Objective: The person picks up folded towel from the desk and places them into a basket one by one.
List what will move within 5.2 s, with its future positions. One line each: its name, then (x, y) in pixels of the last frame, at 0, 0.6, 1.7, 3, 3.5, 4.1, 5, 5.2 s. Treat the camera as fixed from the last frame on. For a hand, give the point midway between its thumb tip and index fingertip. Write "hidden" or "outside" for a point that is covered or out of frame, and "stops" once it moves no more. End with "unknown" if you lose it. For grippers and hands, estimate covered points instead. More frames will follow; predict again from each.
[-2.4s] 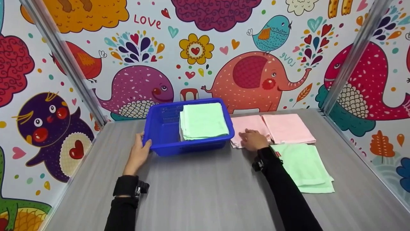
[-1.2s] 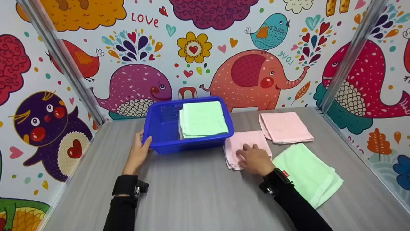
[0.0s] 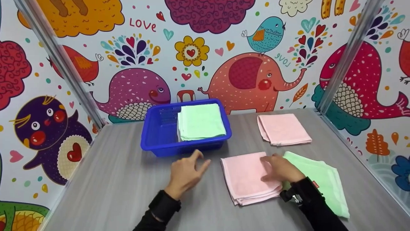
folded pink towel: (251, 178) (220, 183) (215, 168) (165, 124) (166, 129) (170, 133) stops
left hand: (205, 162) (211, 186) (202, 174) (153, 133) (156, 140) (163, 145) stops
right hand: (262, 173) (229, 179) (222, 169) (176, 124) (175, 134) (176, 136) (234, 128) (270, 135)

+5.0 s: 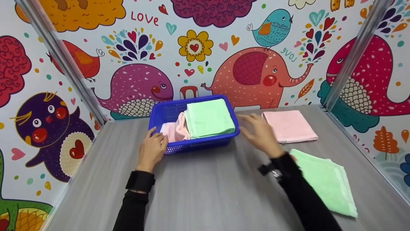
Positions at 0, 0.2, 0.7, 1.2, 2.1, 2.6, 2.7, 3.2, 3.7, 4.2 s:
folded green towel: (322, 181) (322, 181) (322, 181) (317, 181) (247, 177) (234, 179) (234, 179) (234, 179) (233, 180) (234, 169)
left hand: (166, 139) (166, 140) (166, 140) (166, 140) (166, 140) (171, 136) (182, 142) (219, 176) (219, 179) (218, 174)
right hand: (239, 125) (276, 133) (326, 166) (326, 170) (253, 163) (240, 162) (243, 164) (239, 169) (237, 172) (238, 165)

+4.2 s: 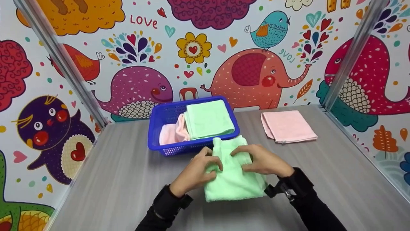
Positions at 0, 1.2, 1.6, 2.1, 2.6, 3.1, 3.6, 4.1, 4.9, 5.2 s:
folded green towel: (233, 169) (178, 121) (173, 123) (172, 126) (173, 127) (176, 127) stops
folded pink towel: (288, 126) (288, 126) (288, 126) (288, 126) (288, 126) (288, 126) (288, 126) (285, 126) (254, 130) (254, 133)
left hand: (218, 175) (159, 130) (160, 134) (165, 140) stops
right hand: (237, 165) (187, 121) (182, 127) (183, 129) (183, 134) (192, 122) (268, 111) (289, 130) (255, 136) (254, 139)

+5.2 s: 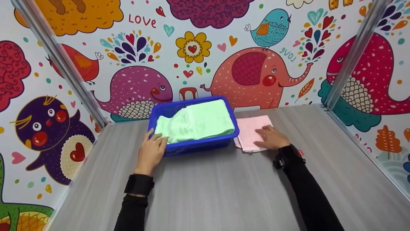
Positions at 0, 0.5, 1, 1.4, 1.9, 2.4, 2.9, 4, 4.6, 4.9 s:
folded pink towel: (254, 133) (261, 154) (263, 160) (247, 166) (226, 172) (230, 172) (229, 173) (228, 161) (195, 134) (180, 127)
left hand: (167, 141) (167, 141) (167, 141) (167, 141) (174, 139) (212, 168) (220, 178) (217, 163) (184, 142) (166, 135)
right hand: (255, 139) (261, 160) (263, 168) (248, 173) (227, 179) (238, 166) (234, 171) (232, 159) (201, 135) (189, 130)

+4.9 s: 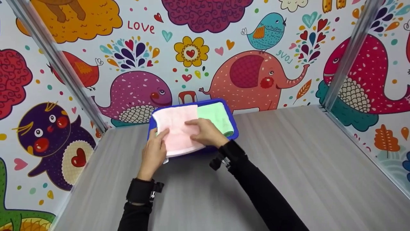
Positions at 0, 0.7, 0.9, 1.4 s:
folded pink towel: (179, 130) (169, 128) stops
left hand: (166, 138) (156, 138) (158, 139) (164, 143)

